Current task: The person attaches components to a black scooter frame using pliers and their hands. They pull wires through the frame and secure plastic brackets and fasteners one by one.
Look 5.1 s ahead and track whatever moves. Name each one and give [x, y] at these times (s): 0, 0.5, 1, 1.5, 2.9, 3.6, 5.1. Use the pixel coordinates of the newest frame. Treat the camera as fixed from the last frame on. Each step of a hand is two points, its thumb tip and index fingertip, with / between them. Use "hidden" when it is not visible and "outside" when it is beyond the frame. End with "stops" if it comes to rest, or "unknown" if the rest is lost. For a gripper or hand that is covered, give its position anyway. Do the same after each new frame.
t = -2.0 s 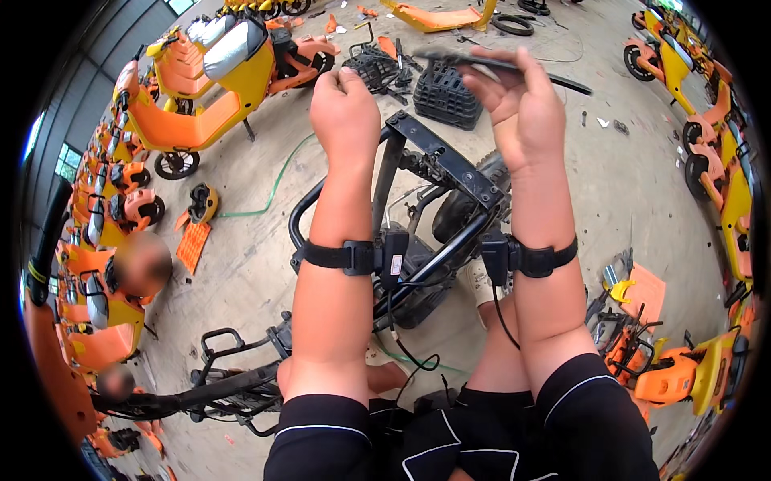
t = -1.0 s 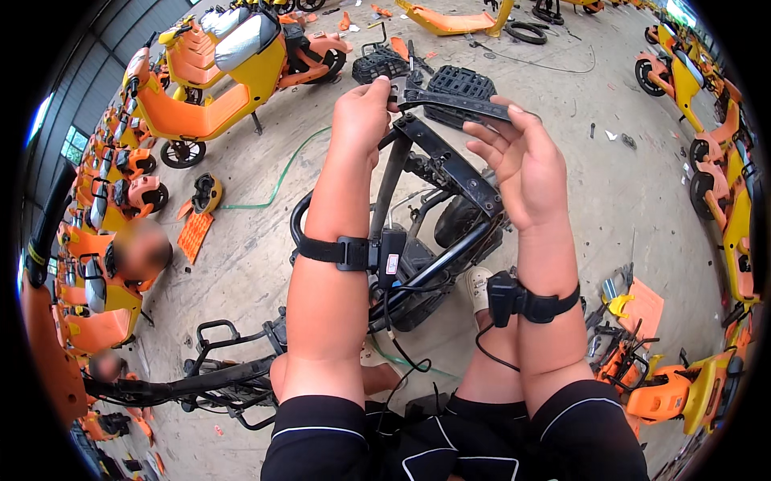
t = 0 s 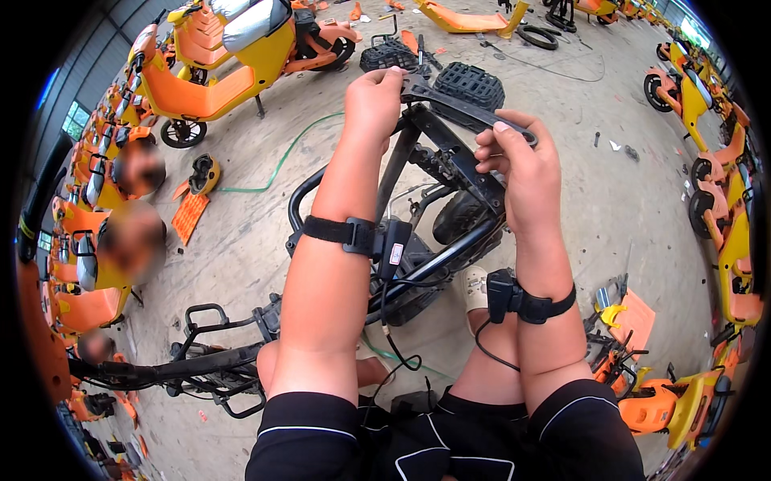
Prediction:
black adjustable wrench: [470, 111] [462, 126] [458, 126] [458, 122] [475, 108] stops
left hand: [398, 67]/[408, 74] [397, 68]/[407, 78] [399, 71]/[407, 82] [397, 72]/[402, 87] [408, 70]/[413, 92] [403, 68]/[412, 76] [404, 68]/[408, 73]
right hand: [501, 124]/[496, 115] [480, 149]/[485, 134] [478, 140]/[485, 136] [483, 127]/[486, 130] [522, 107]/[507, 114] [488, 122]/[490, 123] [498, 117]/[488, 121]

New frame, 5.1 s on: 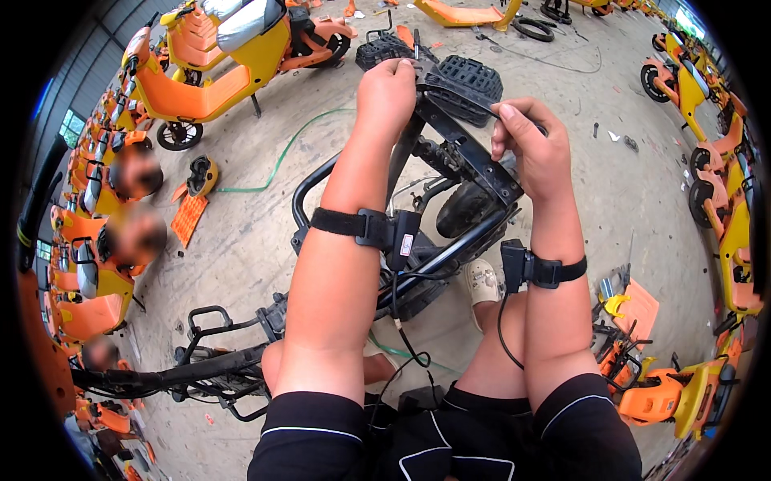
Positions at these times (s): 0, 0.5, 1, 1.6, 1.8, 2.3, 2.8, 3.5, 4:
black adjustable wrench: [477, 102] [480, 102] [482, 104] [481, 100] [482, 98] [480, 81] [476, 75] [489, 75] [490, 77]
left hand: [407, 61]/[410, 66] [405, 62]/[410, 68] [406, 64]/[410, 69] [409, 65]/[412, 74] [409, 65]/[412, 77] [406, 69]/[405, 78] [404, 63]/[403, 76] [412, 62]/[419, 80] [415, 62]/[423, 83]
right hand: [505, 108]/[494, 112] [507, 106]/[494, 109] [509, 105]/[497, 108] [516, 101]/[502, 105] [516, 99]/[503, 104] [523, 72]/[510, 77] [517, 66]/[515, 74] [457, 80]/[453, 72] [454, 76]/[452, 71]

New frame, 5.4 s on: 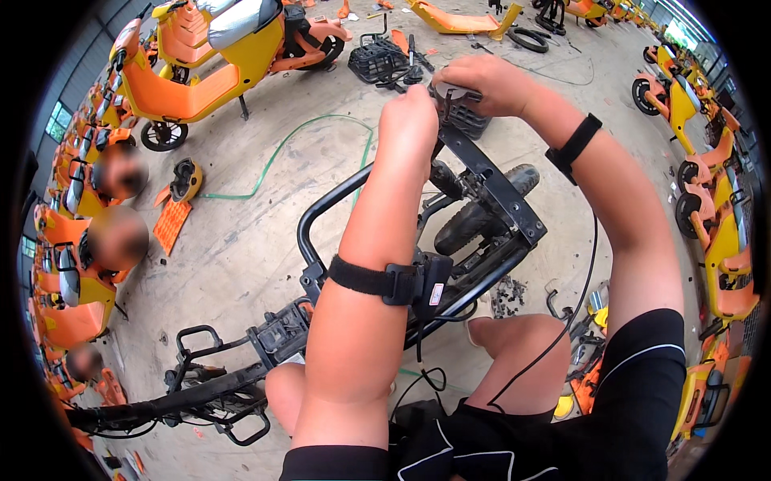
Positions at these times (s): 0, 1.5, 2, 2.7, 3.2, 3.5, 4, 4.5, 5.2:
black adjustable wrench: [467, 94] [483, 59] [501, 111] [499, 156] [490, 157] [490, 158] [494, 155] [490, 157] [485, 157]
left hand: [431, 97]/[438, 102] [457, 110]/[450, 109] [453, 109]/[445, 108] [450, 109]/[445, 107] [443, 112]/[446, 105] [442, 114]/[441, 104] [441, 116]/[440, 106] [439, 115]/[444, 116] [440, 117]/[446, 116]
right hand: [462, 98]/[437, 81] [476, 69]/[457, 43] [499, 112]/[500, 102] [466, 124]/[464, 131] [468, 107]/[460, 127] [461, 100]/[457, 128] [466, 107]/[459, 123] [462, 102]/[455, 122] [458, 97]/[453, 117]

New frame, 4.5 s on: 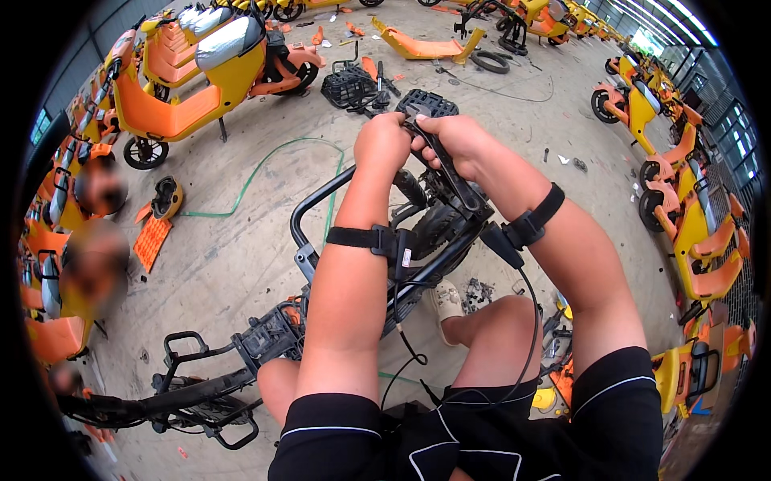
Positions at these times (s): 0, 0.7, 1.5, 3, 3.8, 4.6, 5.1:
black adjustable wrench: [443, 160] [440, 161] [445, 159] [443, 118] [457, 131] stops
right hand: [420, 118]/[414, 134] [417, 114]/[413, 130] [402, 125]/[411, 136] [438, 128]/[435, 118] [417, 112]/[435, 131] stops

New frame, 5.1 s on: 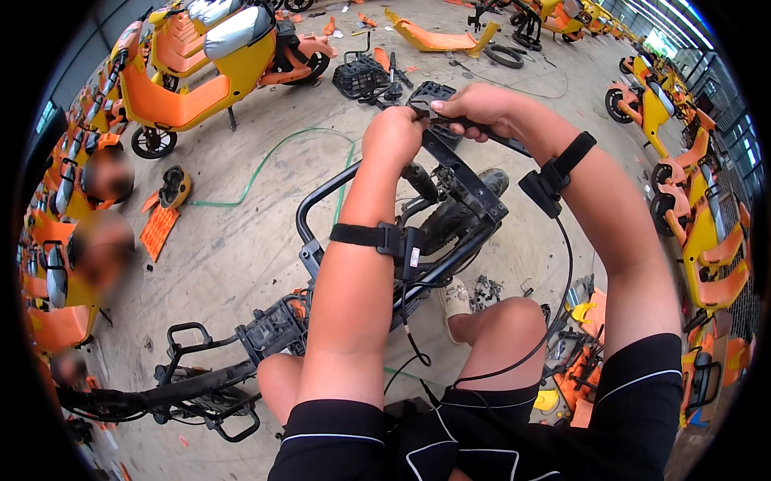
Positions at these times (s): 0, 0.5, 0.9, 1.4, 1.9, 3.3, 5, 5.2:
black adjustable wrench: [475, 125] [472, 126] [477, 122] [478, 122] [477, 121] [448, 98] [535, 178] [521, 186]
small metal hex key: [423, 115] [423, 117] [425, 116] [425, 116] [427, 117] [424, 116] [405, 100] [403, 95]
left hand: [426, 124]/[422, 123] [424, 123]/[422, 121] [425, 126]/[424, 122] [426, 126]/[423, 124] [428, 126]/[424, 124] [428, 126]/[418, 125] [414, 106]/[403, 106] [395, 91]/[395, 97]
right hand: [432, 107]/[447, 125] [437, 108]/[433, 122] [441, 110]/[441, 122] [441, 111]/[444, 122] [440, 109]/[451, 123] [437, 94]/[451, 101] [570, 145]/[540, 153] [549, 152]/[521, 161]

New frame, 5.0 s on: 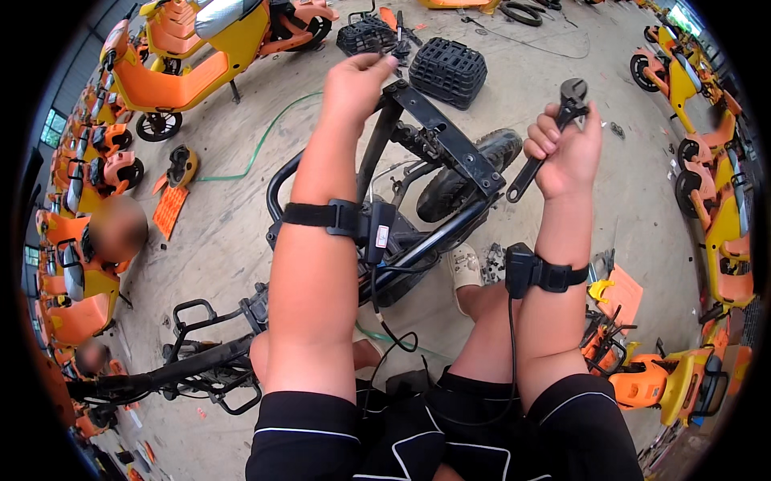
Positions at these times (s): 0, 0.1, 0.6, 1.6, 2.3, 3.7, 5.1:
black adjustable wrench: [546, 142] [530, 150] [509, 137] [503, 143] [502, 140] [490, 127] [475, 100]
small metal hex key: [388, 55] [384, 50] [369, 30] [392, 67] [393, 69] [398, 64] [412, 64]
left hand: [398, 62]/[388, 62] [373, 46]/[376, 53] [383, 42]/[381, 34] [392, 53]/[392, 51] [398, 58]/[395, 54] [405, 65]/[399, 65] [415, 73]/[406, 68]
right hand: [588, 105]/[551, 112] [564, 111]/[530, 121] [534, 104]/[503, 118] [533, 96]/[502, 114] [526, 95]/[497, 115] [485, 111]/[477, 107] [440, 67]/[441, 86]

